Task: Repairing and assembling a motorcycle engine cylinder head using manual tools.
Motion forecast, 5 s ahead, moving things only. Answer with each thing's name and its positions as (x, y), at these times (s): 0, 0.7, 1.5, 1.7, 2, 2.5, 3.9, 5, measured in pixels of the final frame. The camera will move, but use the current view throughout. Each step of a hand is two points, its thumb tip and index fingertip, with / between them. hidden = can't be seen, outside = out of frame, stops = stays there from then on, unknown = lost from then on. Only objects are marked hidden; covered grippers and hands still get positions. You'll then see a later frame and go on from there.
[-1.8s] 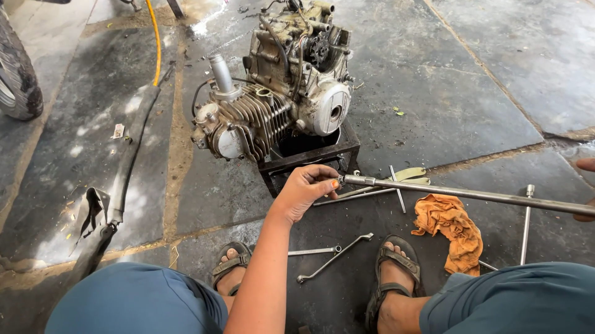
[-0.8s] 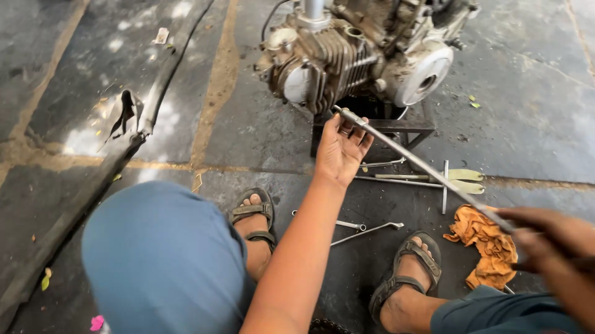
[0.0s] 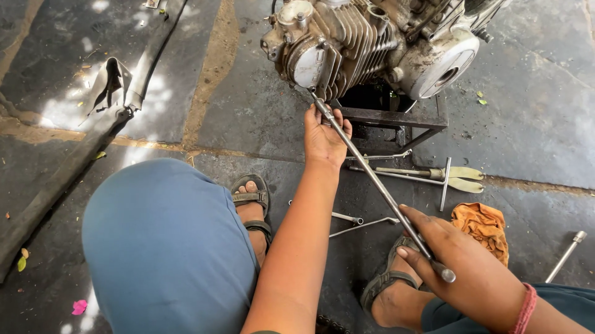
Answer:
large steel T-handle socket wrench: (379, 186) (374, 180) (393, 175) (398, 177) (388, 184) (364, 186) (393, 178) (400, 176)
left hand: (314, 101)/(322, 105) (312, 101)/(320, 103) (356, 147)/(372, 140) (384, 165)/(394, 161) (375, 160)/(379, 166) (374, 158)/(377, 165) (377, 143)/(390, 147) (369, 119)/(386, 131)
right hand: (401, 256)/(402, 204) (398, 254)/(400, 205) (448, 199)/(420, 196) (461, 190)/(425, 202) (433, 265)/(440, 286) (385, 290)/(396, 244) (470, 247)/(441, 272) unknown

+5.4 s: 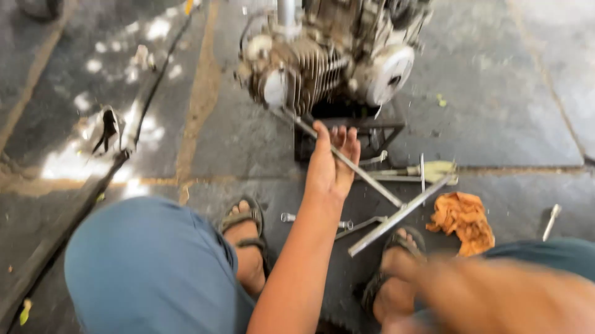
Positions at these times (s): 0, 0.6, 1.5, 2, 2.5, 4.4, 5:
large steel T-handle socket wrench: (353, 167) (346, 166) (365, 179) (352, 175) (351, 175) hidden (331, 189)
left hand: (323, 125)/(340, 133) (313, 158)/(340, 157) (350, 158)/(360, 161) (339, 152)/(349, 157) (343, 156)/(352, 161) unknown

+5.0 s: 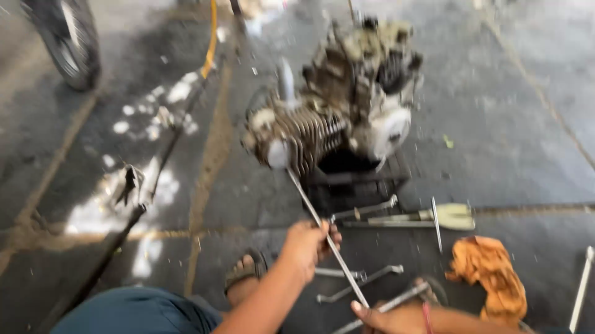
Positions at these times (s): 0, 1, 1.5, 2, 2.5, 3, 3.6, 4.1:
large steel T-handle socket wrench: (335, 250) (350, 229) (336, 208) (360, 218) (356, 229) (354, 232) (355, 235) (358, 229)
left hand: (327, 228)/(333, 233) (351, 226)/(366, 230) (349, 207)/(366, 212) (347, 206)/(360, 209) (339, 205)/(349, 213) (332, 202)/(344, 208) (325, 201)/(337, 207) (323, 201)/(332, 208)

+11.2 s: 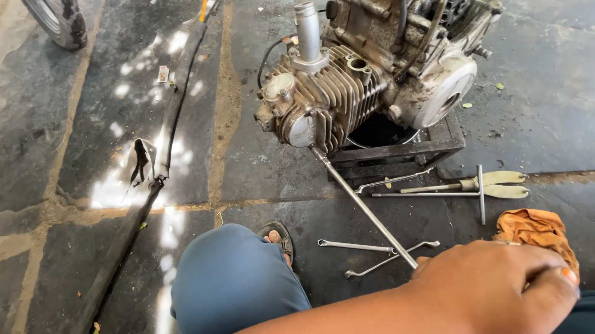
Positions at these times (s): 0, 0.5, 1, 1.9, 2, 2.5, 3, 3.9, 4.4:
large steel T-handle socket wrench: (372, 218) (373, 229) (376, 240) (381, 229) (377, 224) (425, 285) (370, 249) (371, 238) (371, 238)
left hand: (568, 282)/(570, 282) (562, 278)/(515, 247) outside/(558, 307) (552, 273)/(518, 255) (578, 282)/(508, 229) (233, 145)/(197, 133) (210, 125)/(181, 124) (251, 138)/(230, 133) (316, 109)/(289, 103)

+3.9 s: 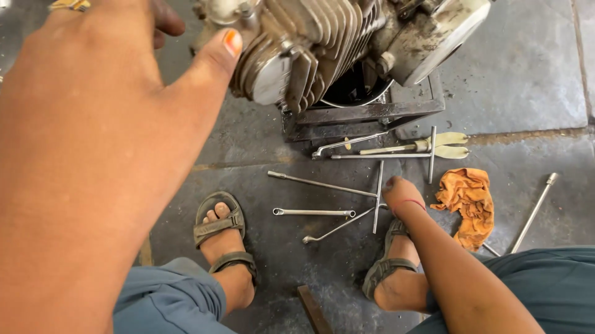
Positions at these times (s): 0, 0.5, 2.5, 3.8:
slim steel T-handle socket wrench: (386, 156) (399, 147) outside hidden
left hand: (217, 43)/(163, 26) (332, 3)/outside outside unknown
right hand: (385, 195)/(388, 189) (367, 166)/(372, 160) outside unknown

